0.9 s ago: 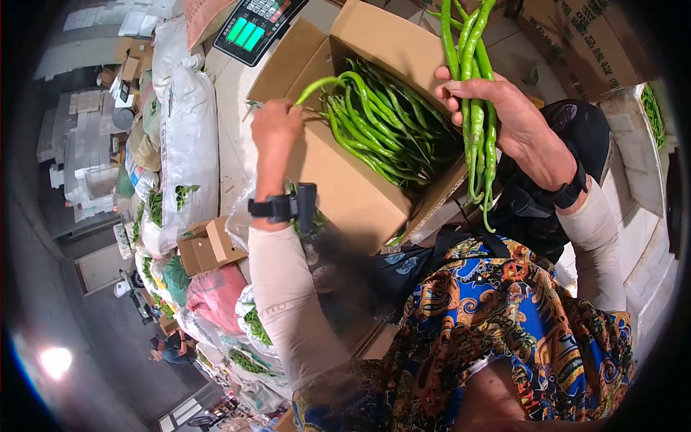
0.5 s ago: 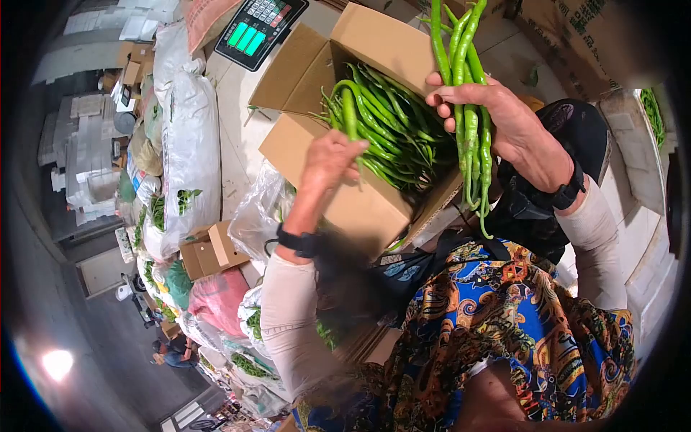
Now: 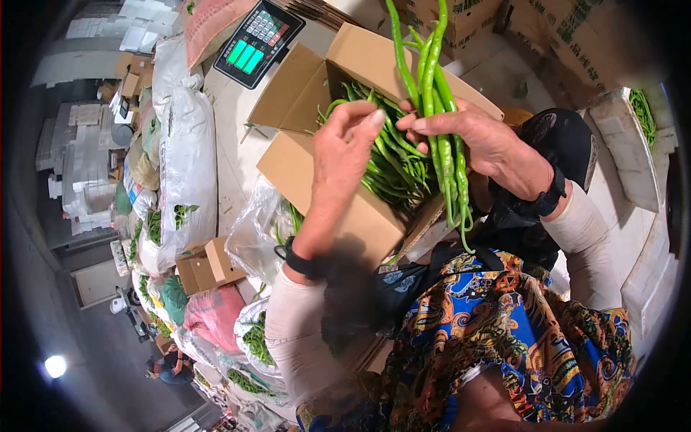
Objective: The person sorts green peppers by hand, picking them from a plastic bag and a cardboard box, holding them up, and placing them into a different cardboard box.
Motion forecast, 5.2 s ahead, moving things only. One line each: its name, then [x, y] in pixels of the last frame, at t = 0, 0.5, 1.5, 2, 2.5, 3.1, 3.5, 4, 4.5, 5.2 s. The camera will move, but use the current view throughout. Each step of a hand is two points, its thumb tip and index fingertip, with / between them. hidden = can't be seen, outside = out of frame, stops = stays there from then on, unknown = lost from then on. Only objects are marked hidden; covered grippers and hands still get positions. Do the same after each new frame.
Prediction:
bunch of long green peppers: [445, 130] [449, 124] [429, 125] [431, 119] [434, 126] [431, 115] [444, 119] [434, 120] [374, 131] [355, 140]
thick long green pepper: [415, 95] [343, 133] hidden hidden hidden hidden hidden hidden hidden hidden
slender long green pepper: hidden [434, 120] [364, 106] [331, 138] [343, 163] hidden hidden hidden hidden hidden
long green pepper with bent stem: hidden hidden [405, 111] [419, 115] [423, 121] [382, 142] [362, 154] [346, 166] hidden hidden
left hand: [379, 114]/[376, 114] [329, 100]/[330, 107] [368, 101]/[370, 98] [317, 118]/[318, 121] [335, 135]/[327, 150] [365, 116]/[368, 112] [303, 119]/[313, 120] [320, 133]/[305, 132] [359, 112]/[372, 101] [326, 109]/[333, 102]
right hand: [419, 125]/[405, 110] [427, 104]/[412, 101] [405, 127]/[385, 115] [414, 125]/[396, 113] [416, 129]/[402, 118] [416, 129]/[398, 112] [422, 111]/[404, 104] [414, 129]/[400, 122] [400, 164]/[392, 134] [408, 163]/[400, 144]

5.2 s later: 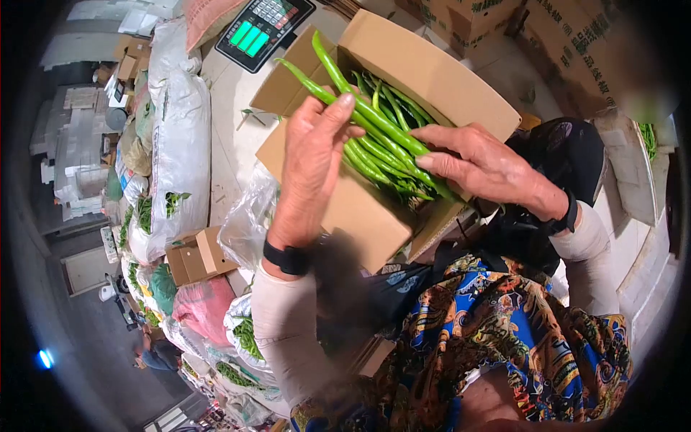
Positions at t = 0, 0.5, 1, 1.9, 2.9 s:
bunch of long green peppers: [380, 132] [361, 132] [395, 113] hidden hidden
left hand: [344, 96]/[350, 90] [335, 98]/[332, 101] [370, 103]/[354, 97] [260, 222]/[265, 217] [299, 187]/[287, 195]
right hand: [430, 161]/[419, 139] [455, 105]/[435, 92] [459, 100]/[442, 90] [400, 157]/[400, 144] [365, 193]/[373, 172]

